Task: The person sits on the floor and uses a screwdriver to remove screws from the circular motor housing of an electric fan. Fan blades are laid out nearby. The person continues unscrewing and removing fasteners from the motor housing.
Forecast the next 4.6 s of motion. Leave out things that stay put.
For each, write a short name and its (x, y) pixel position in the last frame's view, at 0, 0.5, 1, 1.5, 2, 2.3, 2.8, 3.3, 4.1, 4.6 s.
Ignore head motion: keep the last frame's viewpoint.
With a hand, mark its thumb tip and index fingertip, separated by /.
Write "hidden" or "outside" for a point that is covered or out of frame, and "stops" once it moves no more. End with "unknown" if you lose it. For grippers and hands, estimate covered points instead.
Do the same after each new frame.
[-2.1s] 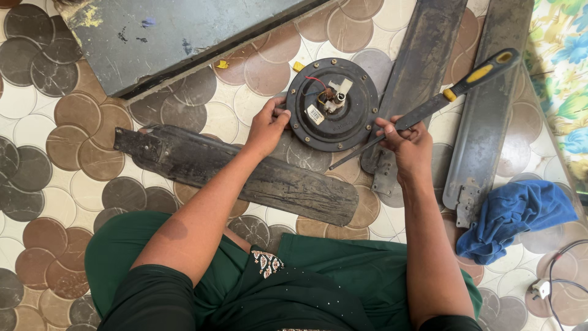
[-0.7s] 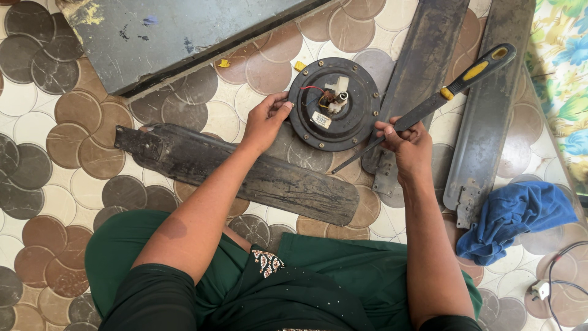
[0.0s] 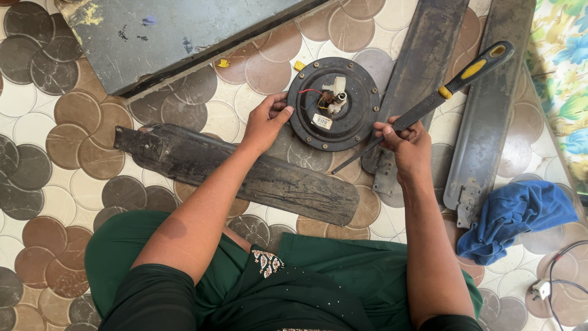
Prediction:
round black fan motor housing: (333, 104) (333, 103) (334, 103) (335, 103) (335, 103) (335, 103) (335, 102) (336, 106) (348, 97) (340, 97)
long screwdriver with black and yellow handle: (435, 98) (435, 99) (435, 98) (434, 96) (435, 97) (435, 97) (442, 96) (511, 100) (479, 111) (471, 114)
left hand: (290, 110)/(287, 96) (281, 95)/(288, 94) (278, 93)/(289, 93) (288, 103)/(289, 96) (289, 105)/(290, 96) (291, 107)/(289, 96) (292, 106)/(289, 94) (314, 123)/(286, 102) (366, 146)/(382, 114) (366, 140)/(377, 108)
right hand: (387, 126)/(391, 120) (387, 126)/(391, 120) (387, 126)/(391, 120) (387, 126)/(391, 119) (386, 126)/(391, 119) (386, 126)/(391, 119) (392, 124)/(398, 117) (439, 114)/(454, 106) (420, 120)/(433, 109) (414, 120)/(426, 109)

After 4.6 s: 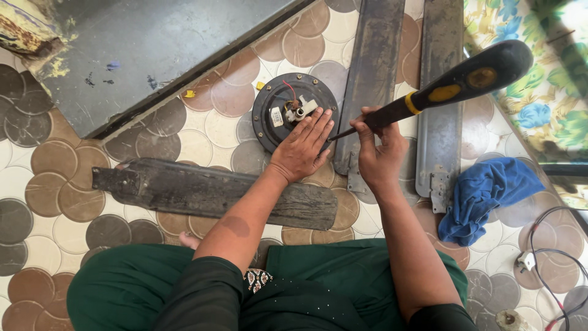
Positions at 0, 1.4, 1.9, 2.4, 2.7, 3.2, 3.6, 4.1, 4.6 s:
round black fan motor housing: (295, 115) (283, 110) (272, 127) (291, 116) (288, 118) (292, 117) (292, 112) (293, 109) (295, 106)
long screwdriver with black and yellow handle: (404, 108) (348, 114) (337, 113) (364, 114) (361, 129) (385, 134) (374, 127) (378, 134) (372, 133)
left hand: (327, 150)/(330, 119) (330, 134)/(330, 113) (325, 129)/(320, 120) (307, 113)/(308, 87) (304, 113)/(309, 89) (301, 114)/(307, 87) (304, 109)/(310, 80) stops
right hand: (357, 122)/(366, 111) (336, 129)/(330, 123) (317, 120)/(367, 91) (363, 80)/(378, 84) (353, 87)/(374, 101) (423, 100)/(450, 83) (372, 92)/(434, 60) (375, 106)/(426, 72) (380, 113)/(413, 71)

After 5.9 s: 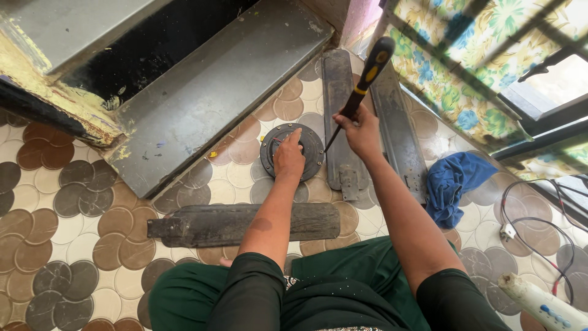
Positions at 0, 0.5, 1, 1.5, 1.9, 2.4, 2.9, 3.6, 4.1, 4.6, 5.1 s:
long screwdriver with black and yellow handle: (356, 96) (347, 104) (345, 112) (352, 117) (352, 119) (349, 114) (358, 113) (355, 115) (356, 112) (360, 113) (350, 114)

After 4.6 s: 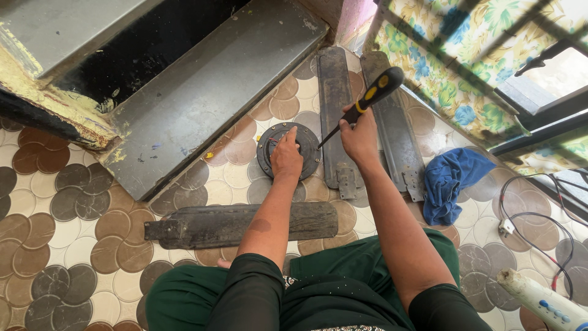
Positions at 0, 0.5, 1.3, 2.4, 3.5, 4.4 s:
long screwdriver with black and yellow handle: (356, 110) (346, 111) (346, 114) (359, 134) (356, 144) (356, 144)
right hand: (342, 121)/(349, 110) (330, 123)/(339, 117) (329, 122)/(337, 120) (356, 145)/(368, 133) (317, 148)/(322, 148) (321, 150)/(319, 144)

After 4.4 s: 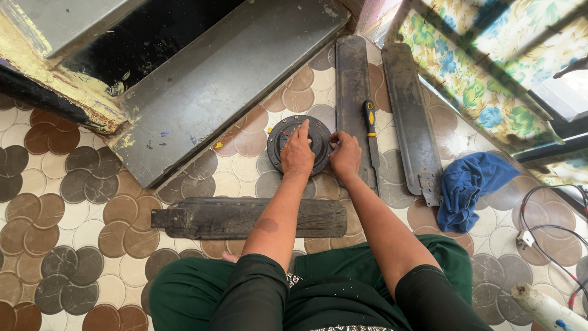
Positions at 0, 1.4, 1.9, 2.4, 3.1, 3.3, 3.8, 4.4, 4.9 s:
right hand: (334, 145)/(333, 139) (331, 145)/(332, 141) (330, 144)/(336, 142) (329, 146)/(335, 142) (331, 145)/(333, 140) (326, 146)/(335, 142) (327, 147)/(335, 143) (330, 145)/(333, 140) (382, 150)/(383, 145)

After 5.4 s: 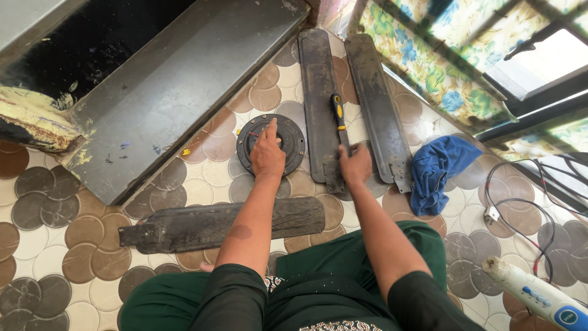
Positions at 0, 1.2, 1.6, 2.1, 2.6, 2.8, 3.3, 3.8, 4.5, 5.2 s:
long screwdriver with black and yellow handle: (343, 133) (333, 78) (318, 91) (315, 99) (316, 102) (316, 105) (305, 115) (315, 111) (309, 107) (326, 114)
right hand: (344, 148)/(355, 148) (308, 121)/(314, 108) (303, 124)/(310, 116) (302, 128)/(304, 119) (305, 132)/(305, 123) (305, 133)/(305, 123) (302, 137)/(298, 129) (306, 134)/(304, 127) (303, 136)/(302, 125) (306, 139)/(312, 134)

